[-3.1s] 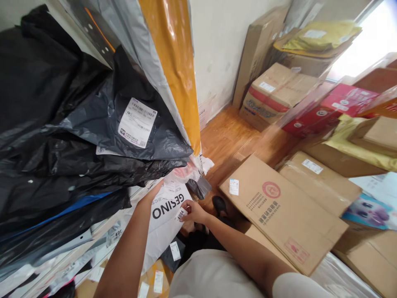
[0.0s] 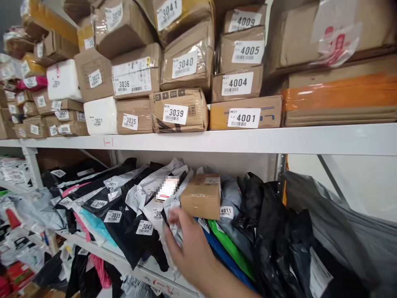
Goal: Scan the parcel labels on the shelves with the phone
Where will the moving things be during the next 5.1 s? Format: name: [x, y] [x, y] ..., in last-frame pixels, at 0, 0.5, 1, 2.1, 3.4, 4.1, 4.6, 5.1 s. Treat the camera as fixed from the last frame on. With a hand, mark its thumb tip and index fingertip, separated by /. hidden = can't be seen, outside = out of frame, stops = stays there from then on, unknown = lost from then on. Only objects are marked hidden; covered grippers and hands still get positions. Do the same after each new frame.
smartphone: [167, 189] [162, 182] outside outside hidden hidden hidden hidden
right hand: [166, 233]/[166, 219] [148, 184]/[160, 175] outside outside unknown

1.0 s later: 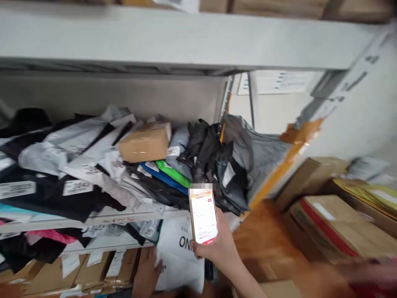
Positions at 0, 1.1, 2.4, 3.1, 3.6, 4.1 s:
white GESINO mailer bag: hidden [188, 246] [206, 250] stops
smartphone: [203, 215] [243, 251] [272, 270] [267, 271] [268, 267] [270, 266]
right hand: [192, 243]/[202, 211] [241, 274]/[234, 241] [267, 293]/[263, 262] [263, 295]/[257, 260] [264, 290]/[258, 258] [266, 290]/[259, 257]

